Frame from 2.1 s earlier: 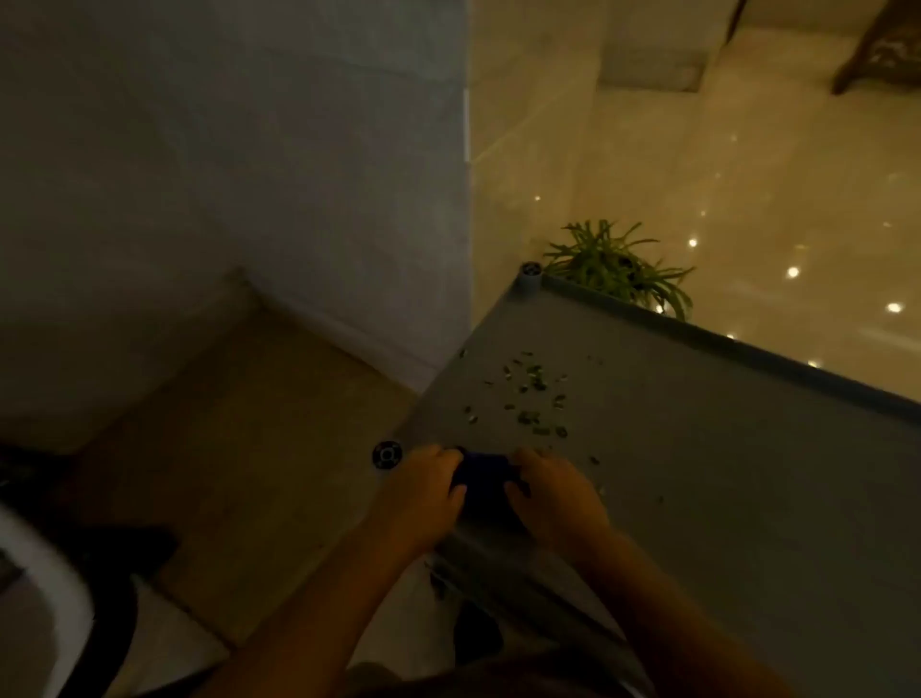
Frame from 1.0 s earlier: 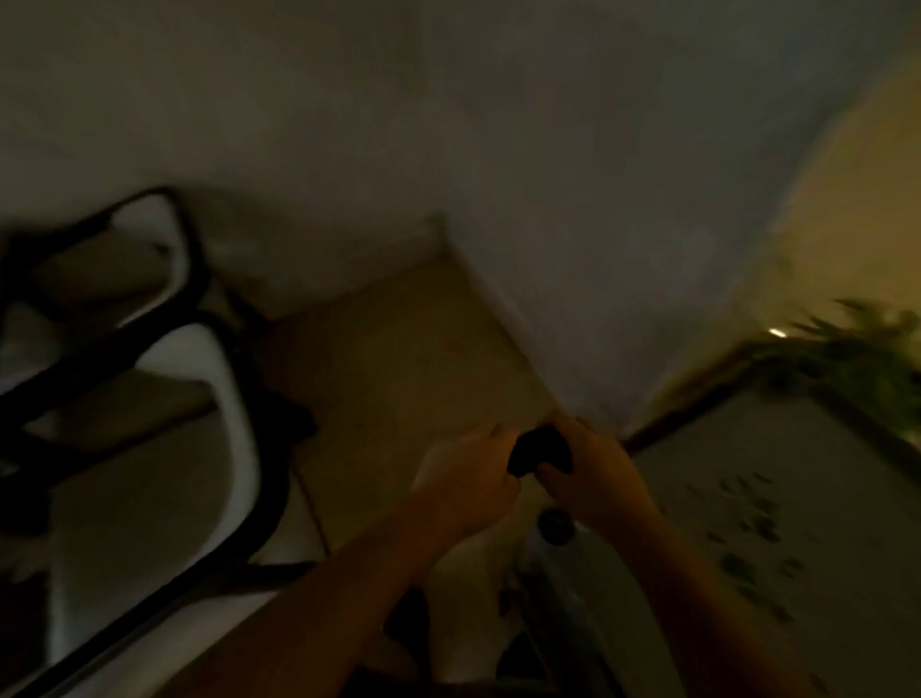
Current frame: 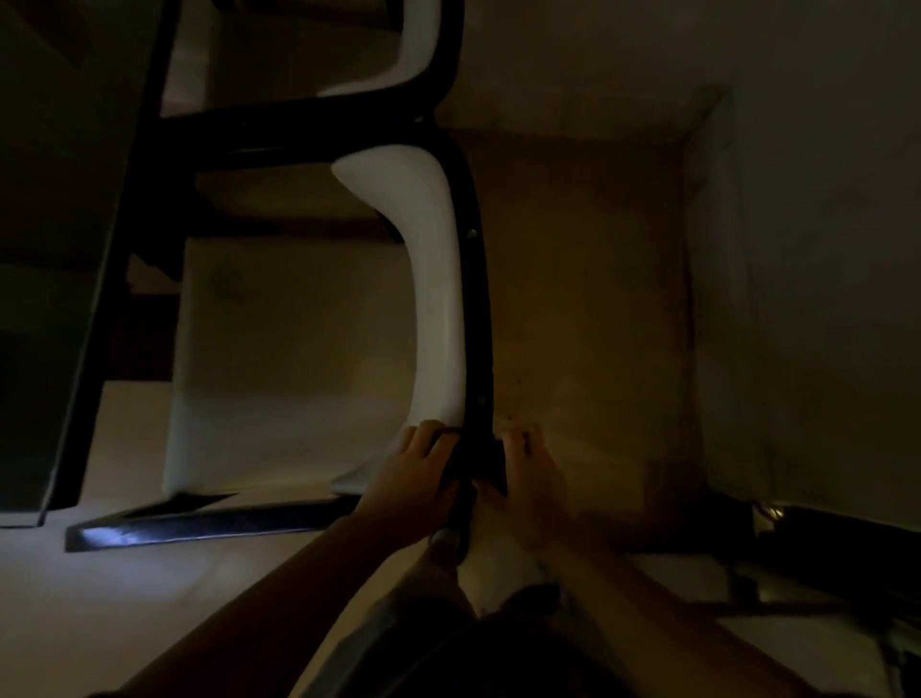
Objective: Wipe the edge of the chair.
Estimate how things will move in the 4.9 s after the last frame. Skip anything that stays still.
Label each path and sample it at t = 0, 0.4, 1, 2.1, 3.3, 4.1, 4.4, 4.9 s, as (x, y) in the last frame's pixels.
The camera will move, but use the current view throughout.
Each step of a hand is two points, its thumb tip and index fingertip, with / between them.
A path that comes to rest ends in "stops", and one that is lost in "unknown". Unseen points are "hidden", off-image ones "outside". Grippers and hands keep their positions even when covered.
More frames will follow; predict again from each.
dark blue cloth: (478, 461) (471, 439) (474, 249) (462, 213) (463, 466) (469, 226) (446, 150) (468, 159)
left hand: (463, 476)/(460, 438) (465, 444)/(458, 416) (464, 251)/(458, 232) (429, 222)/(451, 188) (439, 505)/(439, 481) (458, 226)/(457, 213) (435, 149)/(434, 140) (450, 195)/(444, 150)
right hand: (473, 471)/(494, 433) (474, 439)/(490, 412) (474, 241)/(491, 233) (467, 215)/(460, 187) (460, 485)/(463, 438) (472, 229)/(475, 209) (455, 150)/(450, 134) (470, 156)/(467, 150)

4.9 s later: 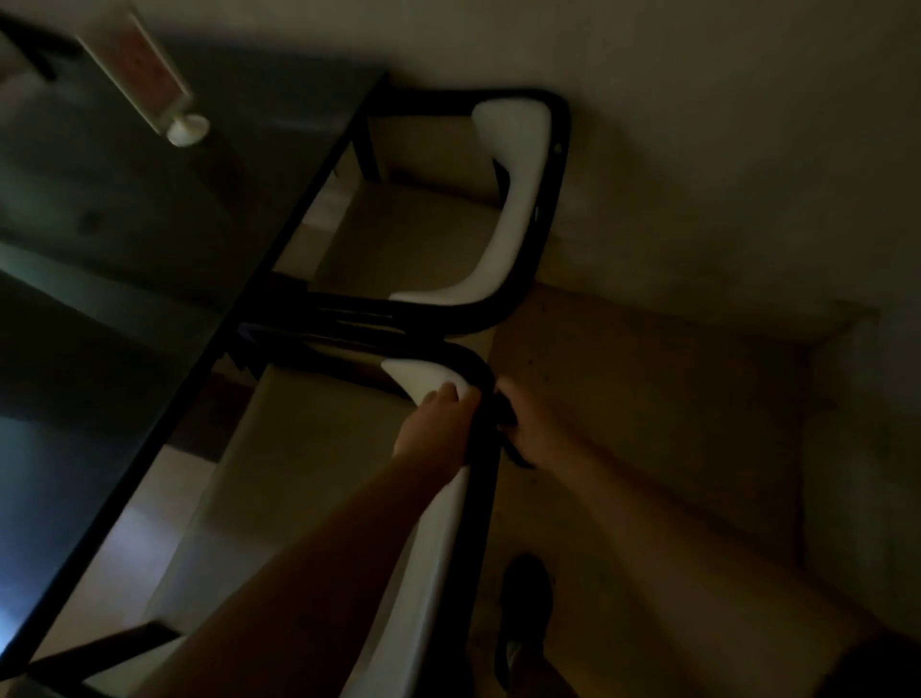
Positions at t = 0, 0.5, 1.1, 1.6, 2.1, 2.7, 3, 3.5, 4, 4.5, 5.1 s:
dark blue cloth: (494, 414) (522, 580) (653, 500) (601, 306) (527, 264) (543, 219) (564, 134) (570, 93) (560, 149) (529, 259) (542, 225)
left hand: (467, 445)/(473, 396) (484, 584)/(482, 540) (629, 498)/(622, 478) (564, 305)/(569, 298) (501, 262)/(500, 254) (527, 214)/(525, 209) (552, 129)/(551, 121) (556, 89)/(553, 81) (541, 144)/(542, 145) (516, 260)/(503, 257) (526, 224)/(514, 231)
right hand: (494, 416)/(493, 408) (542, 589)/(528, 531) (672, 501)/(662, 449) (617, 307)/(611, 297) (524, 262)/(539, 254) (532, 218)/(554, 218) (559, 137)/(577, 141) (567, 93)/(579, 97) (556, 142)/(569, 144) (521, 254)/(538, 253) (535, 219)/(550, 216)

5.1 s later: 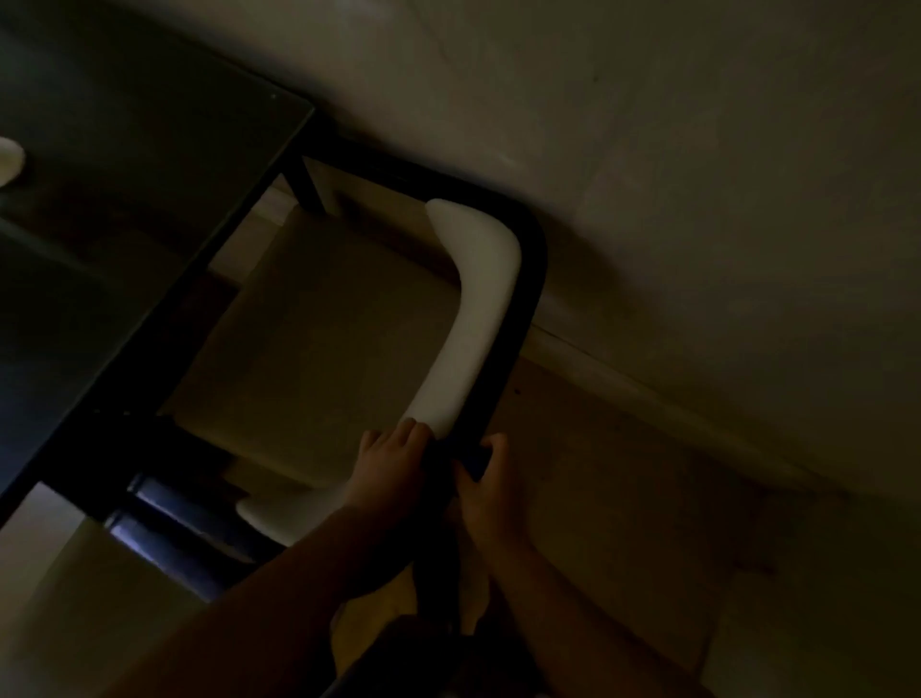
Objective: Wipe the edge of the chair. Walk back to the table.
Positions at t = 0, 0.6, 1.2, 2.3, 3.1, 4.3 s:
dark blue cloth: (456, 463) (533, 284) (570, 334) outside hidden hidden
left hand: (434, 464)/(420, 456) (513, 283)/(508, 273) (529, 318)/(533, 310) outside unknown
right hand: (449, 454)/(472, 448) (524, 279)/(547, 273) (585, 330)/(604, 321) outside unknown

